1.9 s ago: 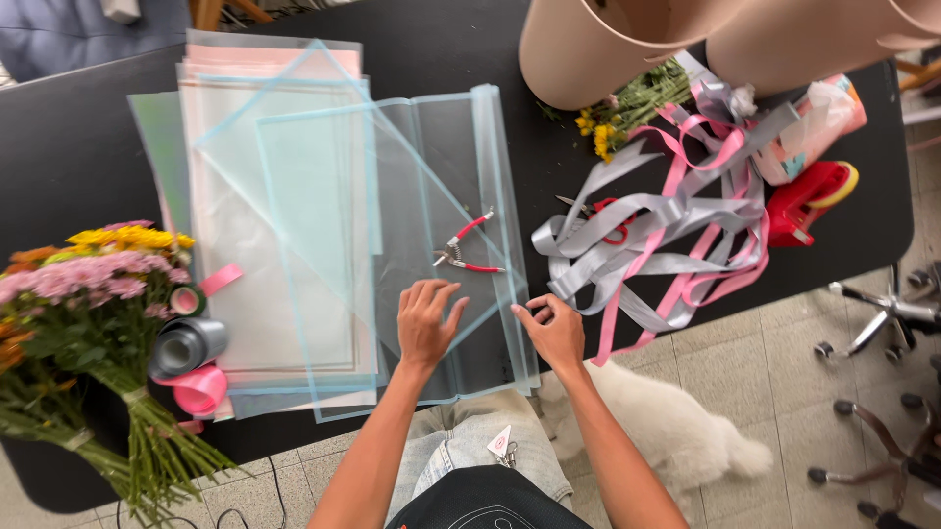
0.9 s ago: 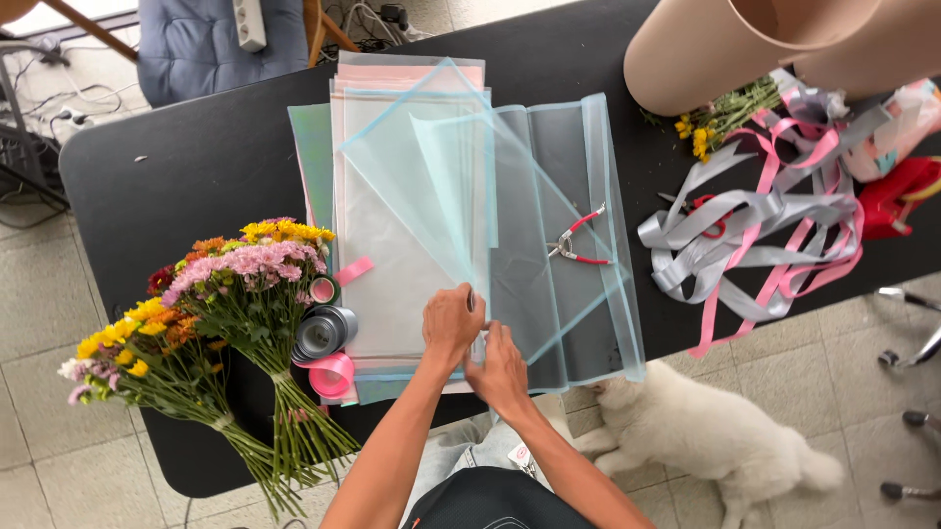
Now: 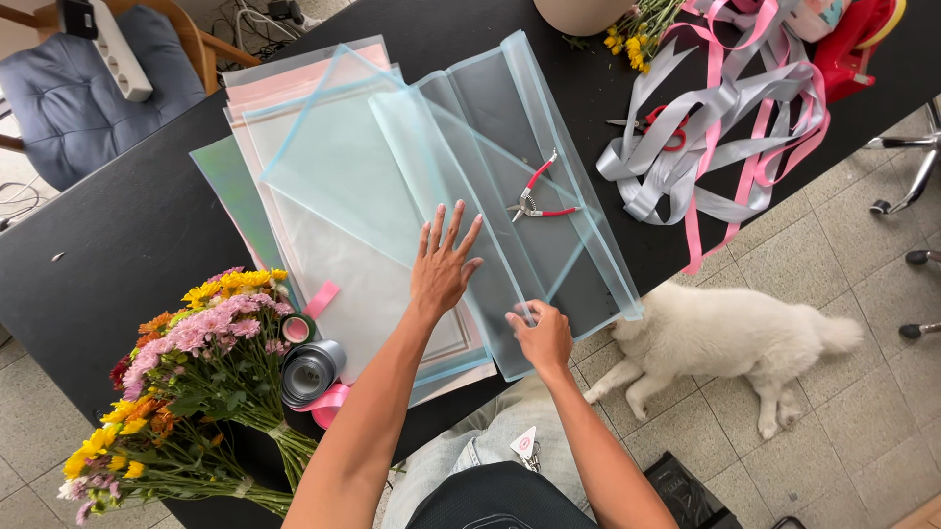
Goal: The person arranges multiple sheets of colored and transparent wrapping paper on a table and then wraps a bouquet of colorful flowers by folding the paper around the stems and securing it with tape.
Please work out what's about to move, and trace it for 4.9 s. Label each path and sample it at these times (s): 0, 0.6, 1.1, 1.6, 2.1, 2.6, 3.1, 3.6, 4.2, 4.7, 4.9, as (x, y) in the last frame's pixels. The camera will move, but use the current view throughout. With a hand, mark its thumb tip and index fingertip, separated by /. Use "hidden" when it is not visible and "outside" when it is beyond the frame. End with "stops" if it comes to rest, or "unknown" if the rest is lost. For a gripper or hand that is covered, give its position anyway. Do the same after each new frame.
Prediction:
left hand: (480, 258)/(482, 219) (481, 239)/(500, 236) (453, 167)/(455, 173) (414, 137)/(421, 136) (441, 175)/(436, 184) (453, 184)/(433, 171) (465, 207)/(444, 212) (449, 213)/(443, 220) (446, 218)/(437, 222) (444, 216)/(436, 189) (442, 215)/(442, 191)
right hand: (511, 318)/(514, 313) (526, 314)/(529, 310) (538, 334)/(542, 330) (533, 339)/(519, 332) (530, 341)/(516, 336) (521, 339)/(508, 330) (516, 342)/(503, 333) (502, 331)/(506, 311) (491, 332)/(490, 306) (498, 331)/(490, 313) (502, 329)/(490, 312)

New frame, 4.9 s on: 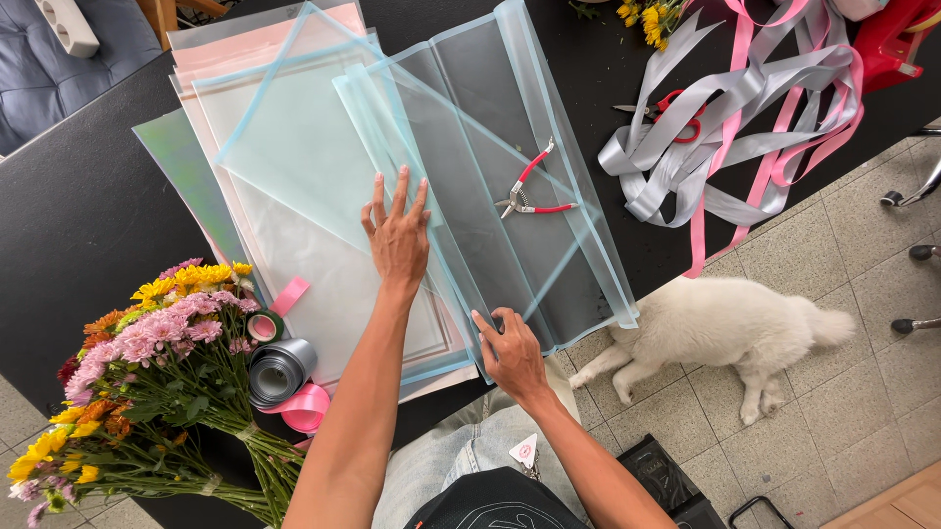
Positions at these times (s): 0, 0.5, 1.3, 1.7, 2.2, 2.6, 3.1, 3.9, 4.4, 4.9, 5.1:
green tape roll: (265, 323) (265, 323) (265, 323) (265, 323) (265, 323) (265, 323) (265, 323) (261, 326) (404, 254) (450, 235) (450, 235)
left hand: (424, 210)/(425, 183) (450, 253)/(433, 204) (455, 270)/(451, 248) (453, 272)/(450, 252) (457, 277)/(460, 273) (465, 299)/(452, 270) (466, 300)/(447, 268) (288, 329)/(262, 319) (414, 275)/(419, 256) (453, 256)/(460, 241) (462, 265)/(461, 249)
right hand: (486, 336)/(473, 317) (486, 336)/(473, 317) (486, 337)/(473, 318) (513, 315)/(501, 299) (439, 268)/(426, 264) (365, 258)/(345, 266) (454, 259)/(438, 242) (447, 244)/(429, 237) (433, 227)/(414, 206) (448, 200)/(424, 207) (460, 231)/(445, 220)

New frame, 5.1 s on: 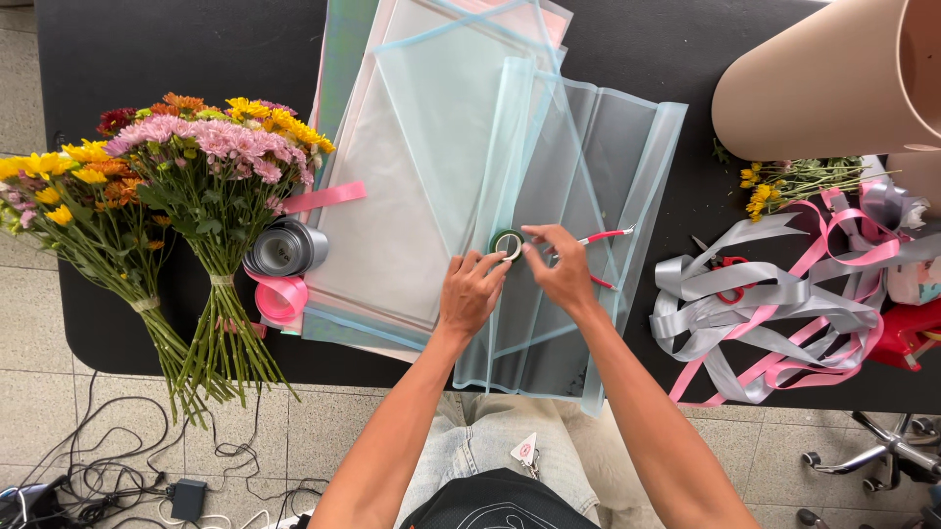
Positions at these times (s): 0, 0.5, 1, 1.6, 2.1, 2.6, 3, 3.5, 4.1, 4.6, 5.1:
left hand: (499, 275)/(510, 262) (497, 300)/(484, 297) (478, 294)/(480, 286) (482, 300)/(478, 292) (499, 222)/(485, 220) (519, 154)/(514, 121) (512, 149)/(503, 103) (518, 156)/(503, 115) (497, 281)/(483, 263) (484, 274)/(481, 278) (486, 276)/(481, 281)
right hand: (524, 248)/(520, 231) (510, 275)/(509, 237) (505, 266)/(505, 234) (506, 264)/(504, 232) (507, 266)/(506, 232) (510, 267)/(508, 231) (511, 264)/(509, 229) (509, 265)/(509, 228) (570, 286)/(576, 268) (516, 271)/(507, 255) (520, 272)/(508, 257)

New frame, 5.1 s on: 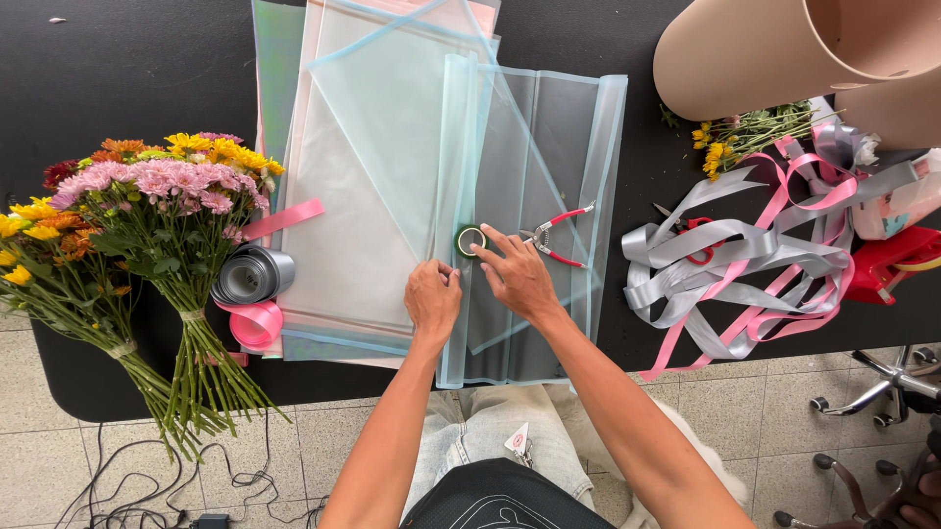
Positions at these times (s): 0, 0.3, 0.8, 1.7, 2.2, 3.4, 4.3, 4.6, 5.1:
left hand: (455, 272)/(450, 278) (455, 272)/(451, 278) (458, 272)/(455, 277) (419, 351)/(417, 365) (406, 403)/(405, 423) (457, 236)/(454, 214) (459, 133)/(473, 107) (443, 134)/(469, 97) (474, 130)/(471, 91)
right hand: (486, 264)/(472, 250) (503, 267)/(488, 253) (491, 272)/(478, 255) (552, 375)/(545, 368) (542, 398)/(556, 412) (467, 366)/(451, 329) (467, 355)/(456, 320) stops

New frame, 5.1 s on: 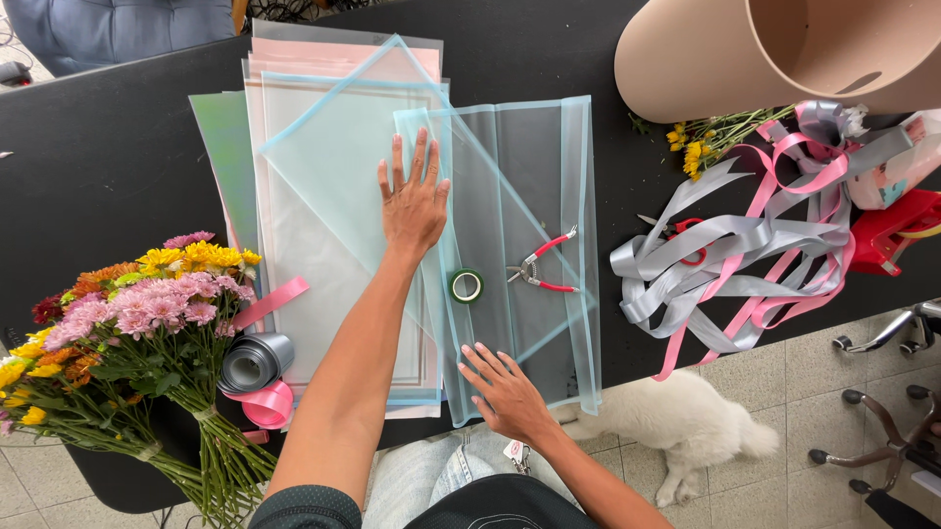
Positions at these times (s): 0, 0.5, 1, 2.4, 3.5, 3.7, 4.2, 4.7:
bouquet with pink, yellow and red flowers: (174, 360) (174, 360) (174, 360) (174, 360) (174, 360) (174, 360) (188, 364) (209, 330)
left hand: (443, 179)/(433, 140) (442, 178)/(440, 140) (449, 220)/(451, 184) (407, 437)/(409, 442) (354, 481)/(360, 499) (327, 494)/(334, 506) (302, 513)/(310, 524) (295, 513)/(305, 520)
right hand: (475, 398)/(458, 367) (480, 400)/(460, 371) (479, 402)/(460, 374) (533, 422)/(534, 427) (470, 427)/(480, 438) (354, 450)/(368, 456) (193, 421)/(225, 392) (206, 383)/(248, 350)

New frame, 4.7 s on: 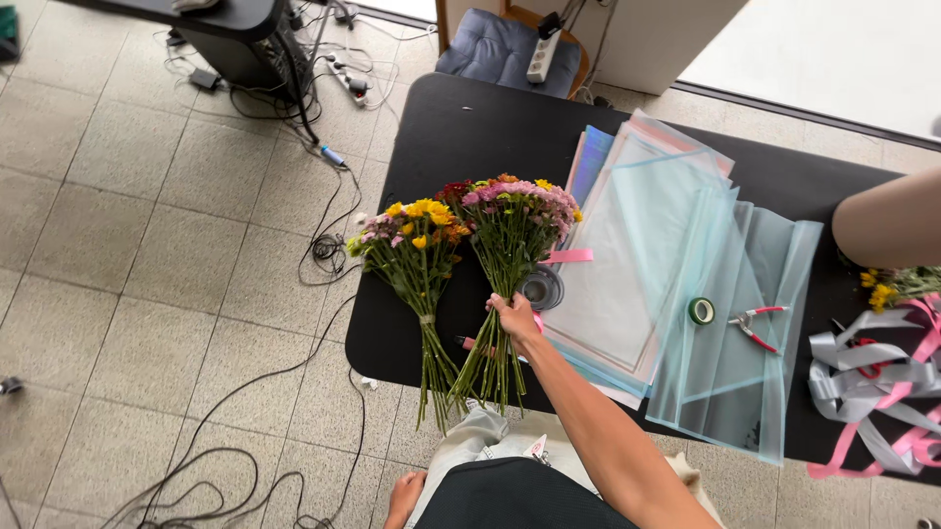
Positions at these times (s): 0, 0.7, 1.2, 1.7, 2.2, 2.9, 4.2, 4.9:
bouquet with pink, yellow and red flowers: (507, 262) (670, 273) (819, 298) (779, 299) (753, 298) (747, 296) (749, 291) (742, 294)
left hand: (426, 470)/(427, 485) (441, 447)/(439, 461) (602, 396)/(585, 401) (705, 346)/(688, 343) (682, 338)/(675, 337) stops
right hand: (493, 294)/(510, 292) (647, 318)/(636, 314) (782, 337)/(770, 342) (756, 331)/(751, 328) (734, 328)/(731, 329) (729, 330)/(725, 331) stops

